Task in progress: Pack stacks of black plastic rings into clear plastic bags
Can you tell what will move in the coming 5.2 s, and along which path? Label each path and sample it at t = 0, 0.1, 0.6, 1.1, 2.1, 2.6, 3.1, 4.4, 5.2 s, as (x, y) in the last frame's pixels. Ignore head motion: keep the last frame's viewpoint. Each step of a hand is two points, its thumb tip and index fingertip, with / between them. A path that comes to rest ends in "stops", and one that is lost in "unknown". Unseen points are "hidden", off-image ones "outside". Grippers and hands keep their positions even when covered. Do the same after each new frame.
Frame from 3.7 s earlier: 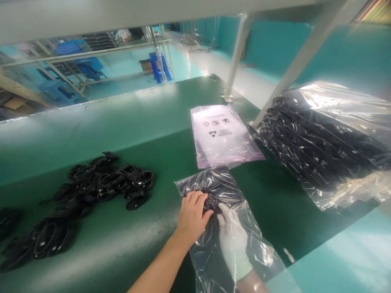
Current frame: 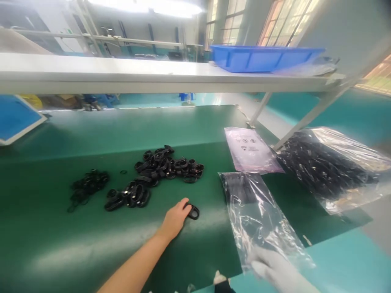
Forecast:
stack of black plastic rings: (192, 212) (192, 211) (188, 213) (182, 224) (182, 222) (182, 224) (177, 227) (174, 227) (174, 227)
left hand: (183, 210)/(191, 206) (169, 214)/(177, 207) (137, 206)/(139, 201) (158, 233)/(165, 225) (176, 231)/(171, 209) (164, 231)/(162, 205) (178, 250)/(176, 217) (167, 241)/(168, 221) (170, 248)/(171, 218)
right hand: (251, 264)/(246, 268) (238, 248)/(232, 248) (191, 219)/(193, 204) (181, 224)/(183, 216) (182, 227)/(185, 214) (182, 228)/(185, 215) (180, 229)/(183, 219) (178, 227)/(183, 217) (176, 229)/(184, 216)

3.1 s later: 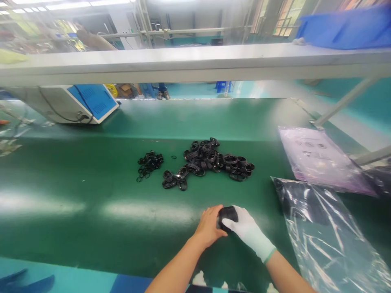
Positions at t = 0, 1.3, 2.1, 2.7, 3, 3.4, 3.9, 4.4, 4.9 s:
stack of black plastic rings: (227, 217) (225, 216) (224, 217) (223, 218) (224, 216) (222, 218) (221, 216) (224, 218) (219, 214)
left hand: (228, 239)/(224, 208) (219, 227)/(217, 209) (220, 235)/(219, 206) (180, 184)/(186, 185) (208, 204)/(202, 210) (218, 207)/(211, 216) (212, 233)/(212, 205) (216, 234)/(215, 207) (209, 225)/(213, 206)
right hand: (229, 220)/(230, 211) (228, 218)/(230, 209) (225, 218)/(231, 208) (221, 220)/(232, 208) (221, 219)/(233, 207) (221, 219)/(233, 207) (217, 219)/(237, 205) unknown

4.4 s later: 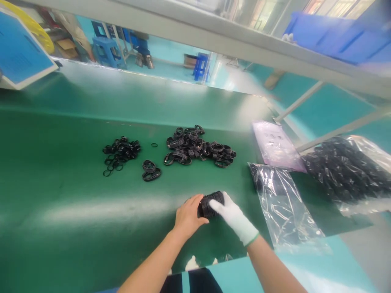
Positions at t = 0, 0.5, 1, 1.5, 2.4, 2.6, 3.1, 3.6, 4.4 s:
clear plastic bag: (281, 203) (281, 203) (281, 203) (286, 198) (294, 193) (292, 191) (295, 192) (281, 193) (277, 196)
stack of black plastic rings: (211, 204) (205, 201) (227, 209) (284, 257) (264, 194) (265, 194) (266, 193) stops
left hand: (205, 220)/(203, 195) (197, 214)/(199, 195) (222, 217)/(222, 198) (288, 231)/(294, 231) (302, 227)/(307, 228) (303, 227)/(305, 229) (303, 203)/(304, 203) (286, 196)/(298, 196) (274, 205)/(265, 209)

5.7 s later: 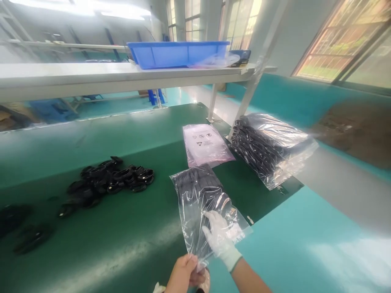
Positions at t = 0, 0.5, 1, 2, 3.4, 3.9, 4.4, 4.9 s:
clear plastic bag: (205, 208) (203, 218) stops
stack of black plastic rings: (34, 242) (34, 242) (1, 267) (106, 236) (99, 252) (97, 253) (108, 251) (93, 256)
left hand: (200, 253)/(198, 266) (158, 264)/(156, 278) (17, 267)/(13, 261) (75, 267)/(93, 256) (108, 268)/(114, 235) (107, 273)/(114, 237) (62, 266)/(70, 255) (101, 254)/(106, 248)
right hand: (208, 226)/(205, 215) (230, 277)/(225, 267) (147, 237)/(148, 238) (123, 237)/(127, 226) (120, 248)/(127, 232) (116, 251)/(129, 230) (118, 251)/(131, 231) (113, 252)/(126, 232)

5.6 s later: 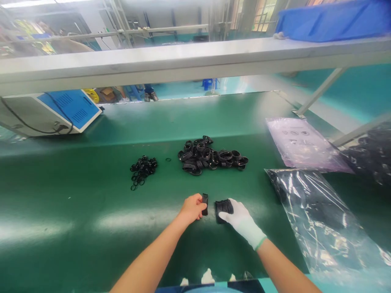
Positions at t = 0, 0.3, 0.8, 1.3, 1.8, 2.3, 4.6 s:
left hand: (203, 204)/(203, 205) (216, 212)/(214, 214) (190, 175)/(193, 171) (204, 211)/(199, 211) (212, 214)/(206, 215) (213, 210)/(205, 213) unknown

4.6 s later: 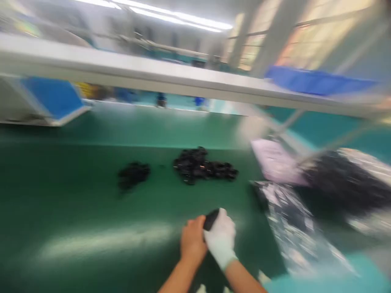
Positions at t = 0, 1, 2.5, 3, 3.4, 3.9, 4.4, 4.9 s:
clear plastic bag: (290, 224) (316, 225) (299, 222) (300, 223) (297, 222) (293, 221) (304, 217) (299, 217)
stack of black plastic rings: hidden outside (293, 231) (292, 230) (286, 218) (287, 214) stops

